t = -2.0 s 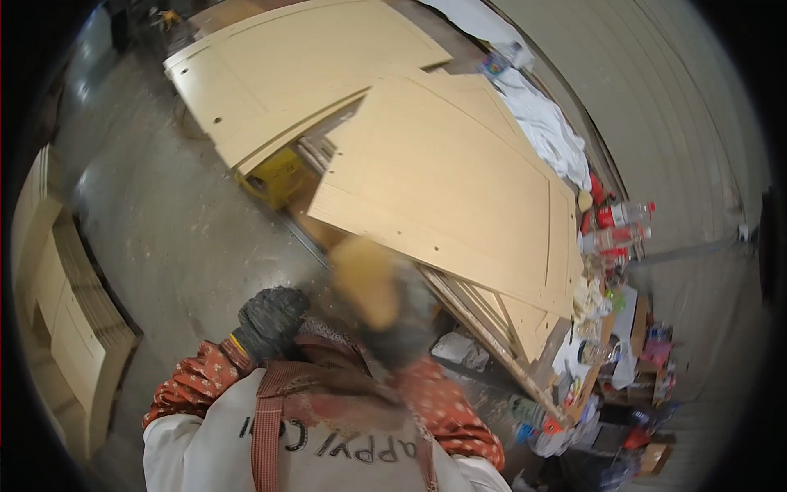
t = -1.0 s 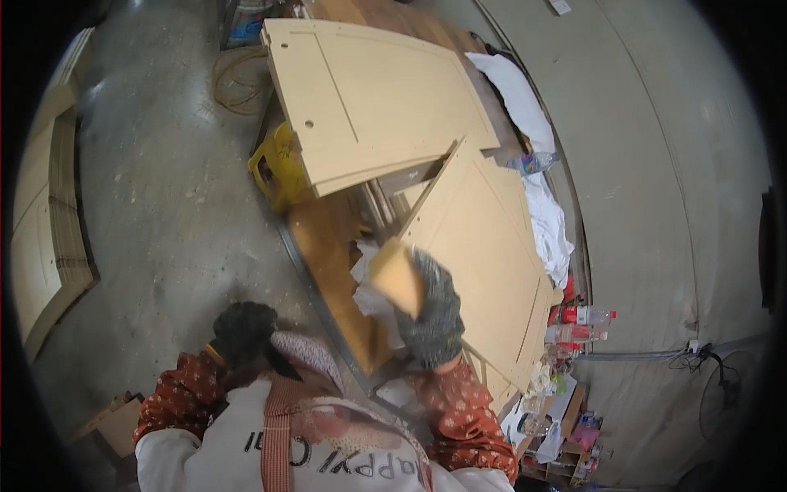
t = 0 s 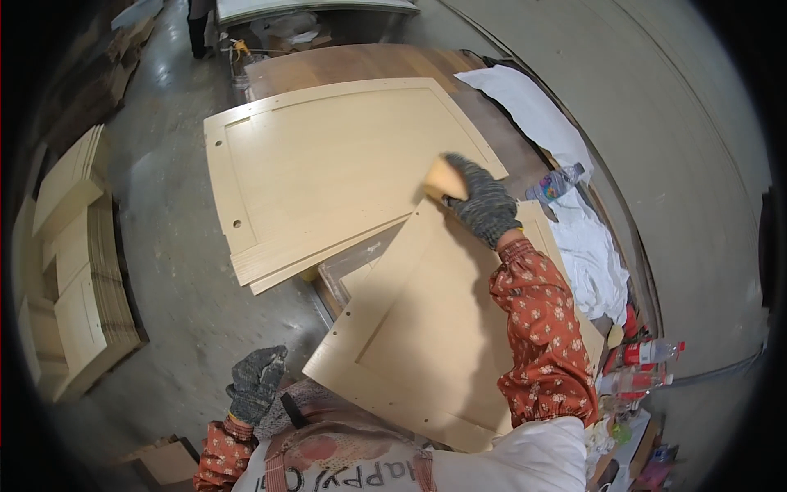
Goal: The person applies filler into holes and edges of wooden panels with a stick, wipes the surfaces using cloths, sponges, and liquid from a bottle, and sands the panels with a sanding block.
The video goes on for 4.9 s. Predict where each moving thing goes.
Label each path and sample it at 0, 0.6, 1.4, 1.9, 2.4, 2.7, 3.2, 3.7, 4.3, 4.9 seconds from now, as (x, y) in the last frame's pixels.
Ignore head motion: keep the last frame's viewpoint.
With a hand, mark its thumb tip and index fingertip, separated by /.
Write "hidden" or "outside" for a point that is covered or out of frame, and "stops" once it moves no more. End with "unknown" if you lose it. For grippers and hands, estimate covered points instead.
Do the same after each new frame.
yellow-orange sponge block: (445, 180) (524, 268) (602, 331) (607, 338) (588, 336) (594, 352) (604, 416) (588, 477) (607, 452) (602, 413)
light wooden cabinet door panel: (433, 326) (462, 328) (462, 337) (467, 340) (463, 334) (466, 330) (481, 346) (496, 351) (511, 390) (515, 396)
left hand: (279, 365)/(282, 352) (336, 334)/(340, 301) (310, 309)/(315, 275) (310, 296)/(304, 269) (301, 281)/(293, 257) (302, 283)/(294, 259) (357, 277)/(384, 246) (551, 295)/(555, 271) (556, 344)/(566, 324) (555, 354)/(566, 333)
right hand: (449, 192)/(457, 154) (530, 278)/(538, 251) (597, 334)/(615, 326) (606, 348)/(625, 340) (587, 353)/(605, 338) (597, 366)/(617, 353) (599, 426)/(619, 416) (579, 487)/(598, 477) (610, 452)/(613, 458) (552, 464)/(554, 462)

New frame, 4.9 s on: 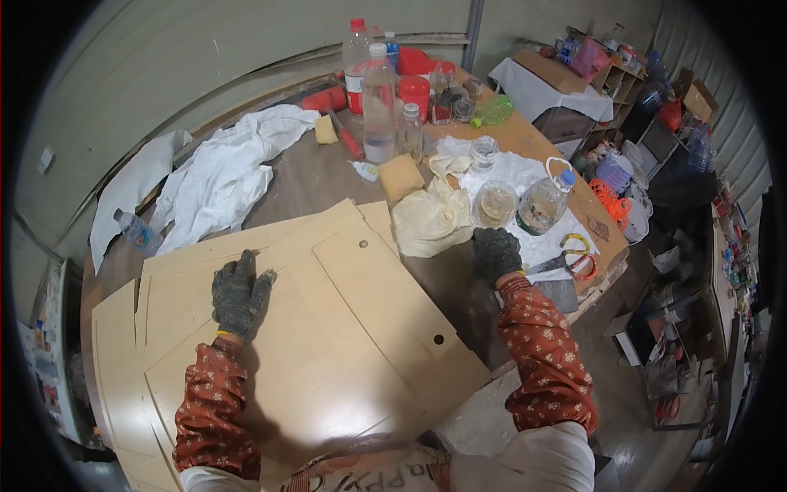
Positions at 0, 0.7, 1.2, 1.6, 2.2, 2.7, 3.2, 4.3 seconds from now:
thin dark scraper blade: (477, 237) (470, 252) (454, 247) (408, 257) (398, 249) (402, 247) stops
left hand: (266, 278)/(248, 257) (282, 273)/(264, 249) stops
right hand: (478, 247)/(480, 239) (487, 258)/(482, 248) (461, 267)/(447, 248) (419, 266)/(409, 252) (410, 266)/(402, 254) (414, 266)/(416, 263) (412, 272)/(408, 262) (414, 267)/(405, 256)

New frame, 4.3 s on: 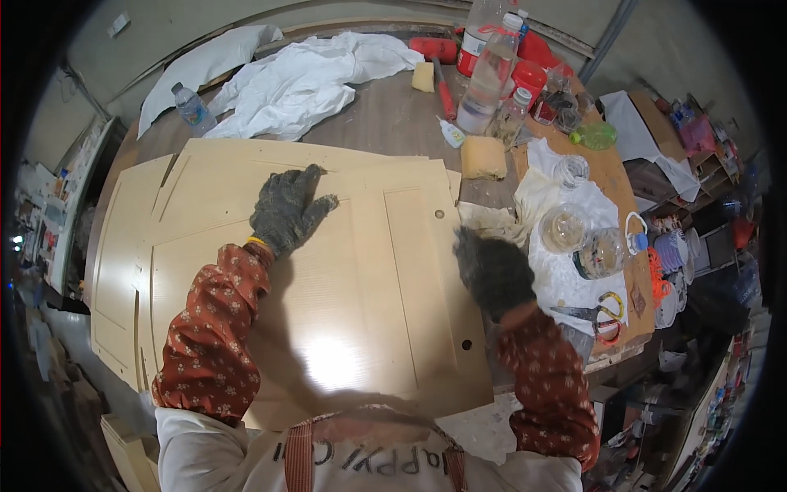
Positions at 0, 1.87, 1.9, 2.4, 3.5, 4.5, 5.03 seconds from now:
light wooden cabinet door panel: (317, 293) (298, 297) (300, 297) (310, 294) stops
cream wiping cloth: (489, 221) (489, 221) (489, 221) (489, 221) (420, 162) (451, 213) (527, 427)
thin dark scraper blade: (459, 234) (432, 158) (436, 160) hidden hidden hidden (512, 303)
right hand: (463, 252)/(458, 237) (442, 173)/(442, 167) (445, 172)/(445, 167) (515, 291)/(529, 261) (431, 182)/(439, 161) (471, 215)/(475, 177) (532, 410)/(532, 382)

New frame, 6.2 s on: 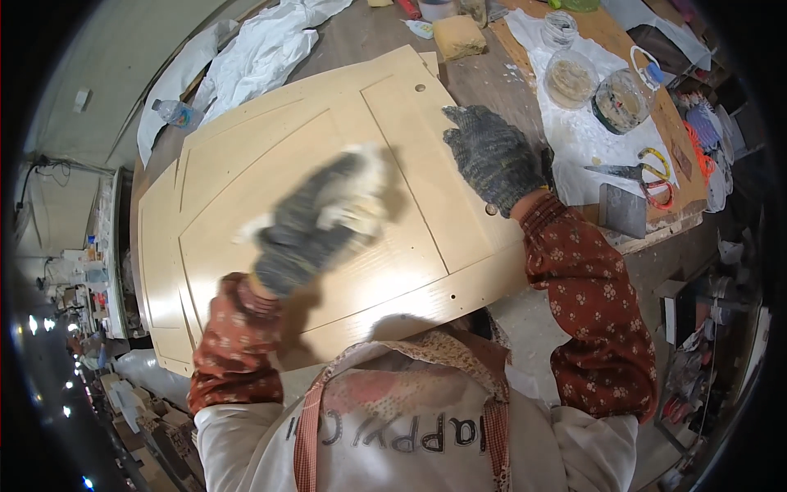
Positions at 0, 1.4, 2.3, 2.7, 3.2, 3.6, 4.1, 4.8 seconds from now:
light wooden cabinet door panel: (326, 209) (326, 209) (326, 209) (326, 209) (326, 209) (326, 209) (326, 209) (257, 262)
cream wiping cloth: (354, 197) (420, 226) (312, 261) (311, 274) (326, 274) (326, 267) (206, 350) (194, 369)
left hand: (356, 219)/(354, 166) (423, 226)/(424, 196) (335, 290)/(302, 249) (324, 292)/(292, 259) (331, 295)/(311, 262) (342, 285)/(320, 256) (257, 325)/(246, 316) (201, 370)/(195, 369)
right hand: (457, 137)/(452, 121) (449, 135)/(448, 108) (424, 241)/(439, 225) (434, 250)/(448, 226) (494, 272)/(499, 249) (492, 265)/(505, 239) (477, 133)/(481, 132) (397, 159)/(391, 141)

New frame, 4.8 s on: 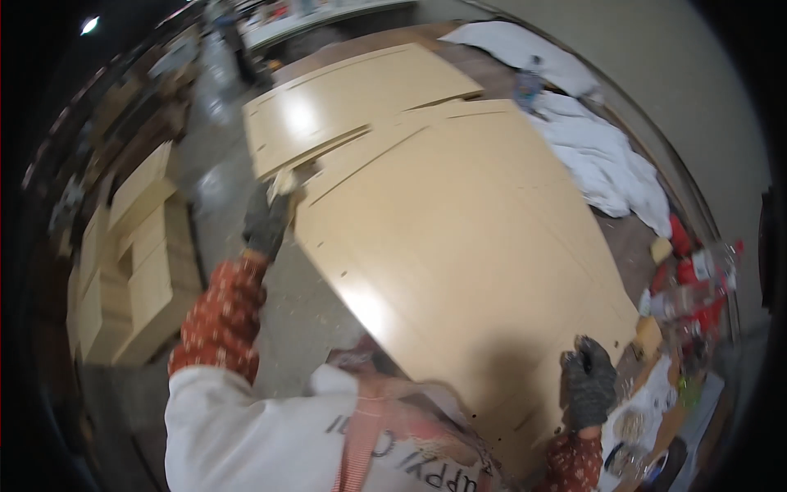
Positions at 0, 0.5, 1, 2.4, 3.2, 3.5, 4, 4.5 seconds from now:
light wooden cabinet door panel: (455, 258) (477, 255) (469, 258) (467, 230) stops
cream wiping cloth: (285, 187) (342, 154) (341, 172) (337, 216) (358, 191) (374, 216) (337, 179) (441, 167)
small clear bottle of yellowish liquid: (667, 335) (667, 335) (662, 323) (352, 229) (609, 283) (656, 315) (619, 256) (627, 256)
left hand: (288, 196)/(282, 185) (332, 158)/(333, 143) (347, 175)/(343, 156) (336, 229)/(337, 209) (347, 206)/(355, 178) (353, 226)/(367, 200) (339, 213)/(343, 179) (416, 163)/(436, 156)
right hand: (570, 354)/(579, 342) (576, 335)/(592, 331) (656, 355)/(665, 353) (361, 237)/(366, 207) (607, 276)/(643, 263) (661, 296)/(686, 299) (623, 247)/(640, 247) (536, 227)/(565, 211)

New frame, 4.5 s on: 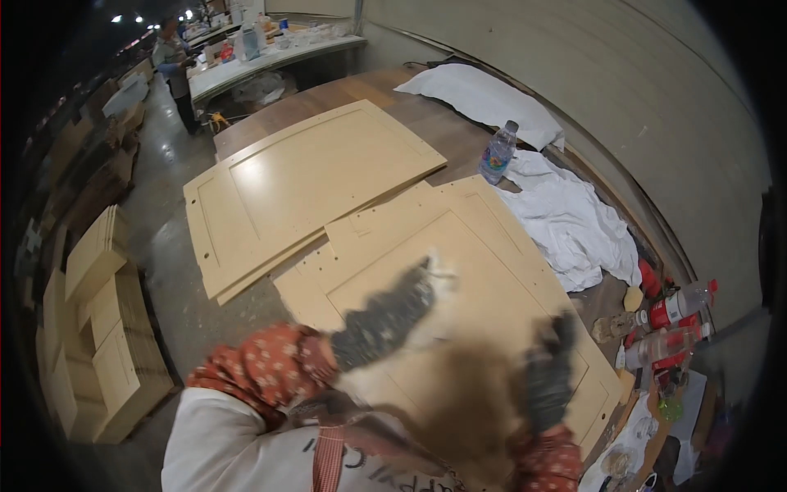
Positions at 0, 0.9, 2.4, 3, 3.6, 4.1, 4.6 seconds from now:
cream wiping cloth: (435, 295) (405, 233) hidden hidden hidden (391, 240) (452, 196)
left hand: (406, 292)/(429, 282) (353, 346)/(363, 331) (366, 327)/(368, 304) (365, 321)/(369, 297) (371, 331)/(372, 309) (378, 336)/(383, 317) (377, 334)/(380, 320)
right hand: (535, 343)/(562, 316) (421, 242)/(430, 228) (598, 248)/(603, 237) (599, 261)/(604, 249) (609, 248)/(614, 236) (392, 267)/(402, 234) (445, 213)/(462, 196)

